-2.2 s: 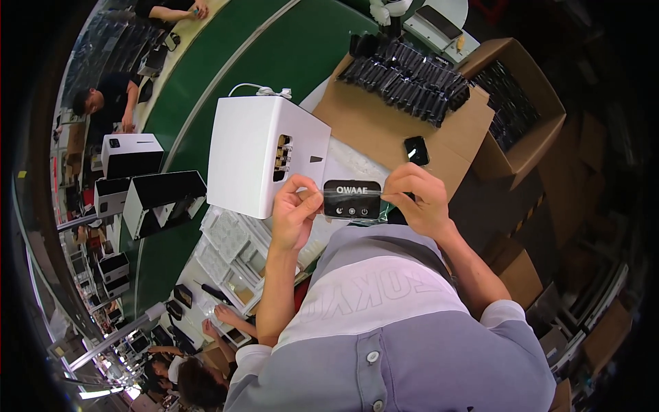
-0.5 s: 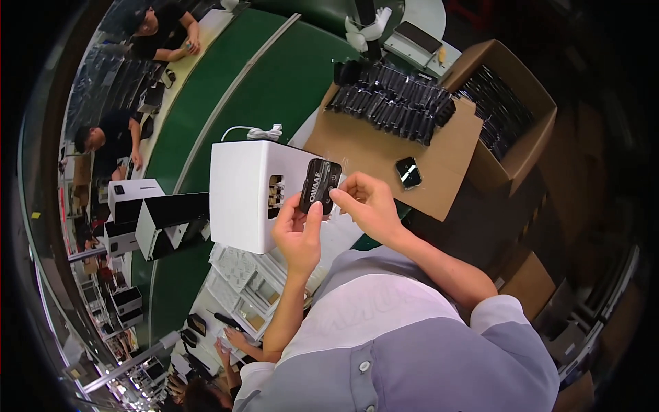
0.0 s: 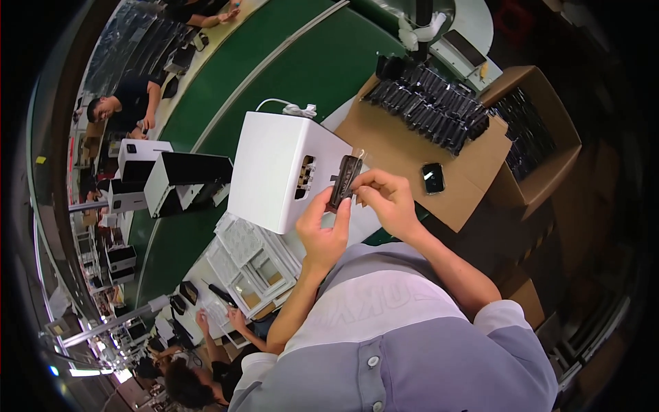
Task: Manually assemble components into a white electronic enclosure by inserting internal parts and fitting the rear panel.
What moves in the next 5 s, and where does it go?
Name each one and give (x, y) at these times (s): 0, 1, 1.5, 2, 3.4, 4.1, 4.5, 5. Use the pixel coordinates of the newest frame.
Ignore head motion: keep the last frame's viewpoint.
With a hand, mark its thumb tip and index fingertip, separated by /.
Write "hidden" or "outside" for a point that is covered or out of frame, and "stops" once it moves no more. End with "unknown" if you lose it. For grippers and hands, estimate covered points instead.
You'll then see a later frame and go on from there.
white enclosure with power cord: (283, 170) (283, 170) (283, 170) (283, 170) (274, 185) (276, 191) (275, 189) (278, 183)
black OWAAE control panel: (345, 182) (333, 175) (338, 174) (342, 172) (305, 180) (301, 182) (302, 179) (303, 175)
left hand: (346, 201)/(336, 188) (247, 171)/(237, 160) (333, 211)/(326, 213) (269, 195)/(259, 184) (236, 164)/(244, 161) (235, 167)/(244, 167) (239, 165)/(246, 166) (239, 162)/(249, 166)
right hand: (360, 188)/(357, 187) (338, 173)/(339, 185) (347, 174)/(345, 185) (348, 171)/(347, 183) (308, 179)/(316, 186) (299, 181)/(315, 187) (299, 179)/(313, 185) (301, 198)/(311, 195)

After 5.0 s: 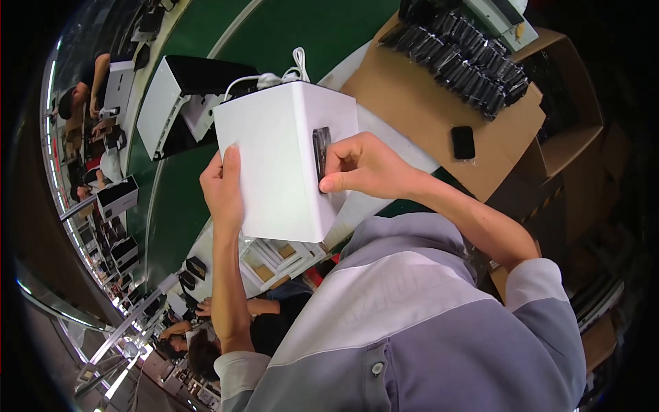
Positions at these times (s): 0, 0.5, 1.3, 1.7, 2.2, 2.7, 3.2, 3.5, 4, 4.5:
white enclosure with power cord: (285, 160) (289, 160) (285, 160) (289, 160) (265, 250) (123, 246) (132, 40) outside outside outside
white enclosure with power cord: (183, 105) (183, 105) (183, 105) (183, 105) (183, 105) (183, 105) (183, 105) (183, 105) (183, 105) (239, 14)
black OWAAE control panel: (322, 159) (325, 162) (329, 181) (334, 166) (216, 200) (136, 230) (169, 4) outside outside outside
left hand: (233, 148)/(246, 146) (229, 148)/(244, 145) (229, 143)/(245, 146) (255, 156)/(261, 158) (237, 254)/(235, 237) (94, 249)/(105, 256) (108, 47)/(111, 55) outside outside (179, 37)/outside
right hand: (323, 191)/(335, 184) (358, 171)/(357, 161) (306, 93)/(325, 47) (425, 132)/(413, 135) (408, 125)/(405, 125) (368, 129)/(368, 102) (366, 134)/(367, 107) (365, 140)/(366, 113) (360, 140)/(360, 112) (359, 120)/(365, 97)

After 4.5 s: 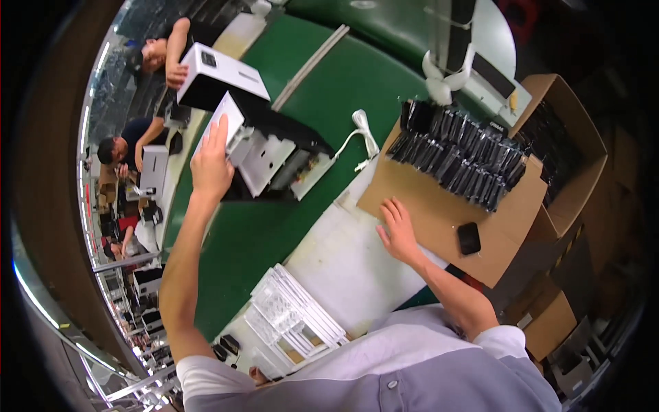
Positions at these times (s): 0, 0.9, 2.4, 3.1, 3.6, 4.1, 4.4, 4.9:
white enclosure with power cord: (268, 150) (361, 264) (359, 283) stops
white vented rear panel: (297, 314) (297, 314) (351, 262) (373, 256) (371, 254) (360, 261) (363, 252) (360, 258)
left hand: (218, 158)/(224, 118) (320, 222)/(330, 201) (256, 317)/(236, 317) (305, 235)/(299, 225) (309, 227)/(305, 218) (332, 207)/(320, 186) (333, 207)/(324, 201) (337, 225)/(327, 209)
right hand: (378, 228)/(381, 206) (395, 237)/(405, 224) (420, 258)/(415, 246) (412, 304)/(413, 321) (398, 308)/(398, 319) (374, 317)/(378, 309) (343, 324)/(329, 306) (390, 315)/(388, 300)

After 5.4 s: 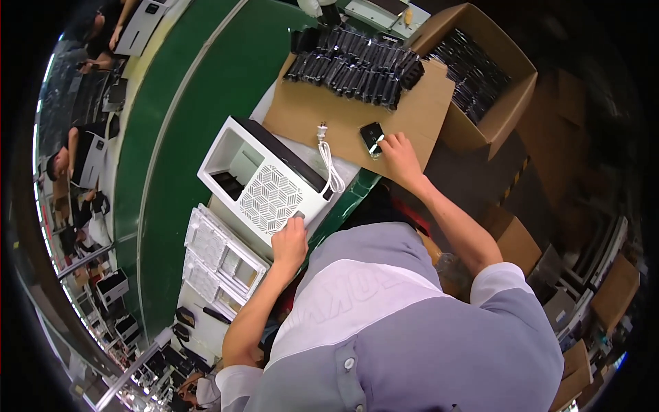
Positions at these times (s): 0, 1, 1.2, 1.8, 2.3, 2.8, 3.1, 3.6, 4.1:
white enclosure with power cord: (265, 180) (240, 203) (213, 206) stops
black OWAAE control panel: (373, 137) (353, 179) (319, 207) (292, 224) (296, 223) (305, 199) (305, 199) (308, 196) (315, 195)
left hand: (306, 232)/(300, 228) (200, 218)/(186, 200) (288, 218)/(285, 196) (269, 223)/(262, 206) (280, 223)/(274, 212) (276, 225)/(265, 198) (270, 219)/(269, 210) (272, 208)/(273, 211) (278, 206)/(281, 203)
right hand: (387, 154)/(382, 145) (389, 169)/(357, 162) (358, 184)/(326, 187) (318, 200)/(316, 196) (312, 237)/(299, 197) (319, 204)/(319, 194) (319, 207)/(322, 191) (330, 201)/(326, 187) (319, 191)/(304, 183)

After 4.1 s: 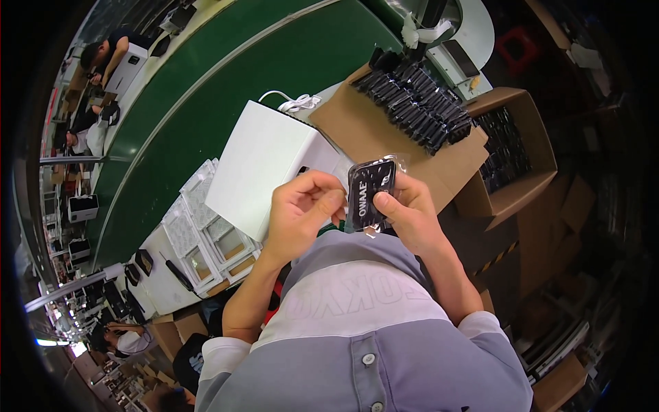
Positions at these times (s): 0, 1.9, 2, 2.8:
black OWAAE control panel: (371, 195) (350, 179) (355, 179) (334, 182)
left hand: (335, 190)/(337, 189) (288, 177)/(285, 153) (262, 159)/(255, 138) (225, 158)/(230, 161)
right hand: (378, 193)/(362, 181) (361, 183)/(362, 192) (363, 182)/(363, 190) (337, 185)/(341, 191)

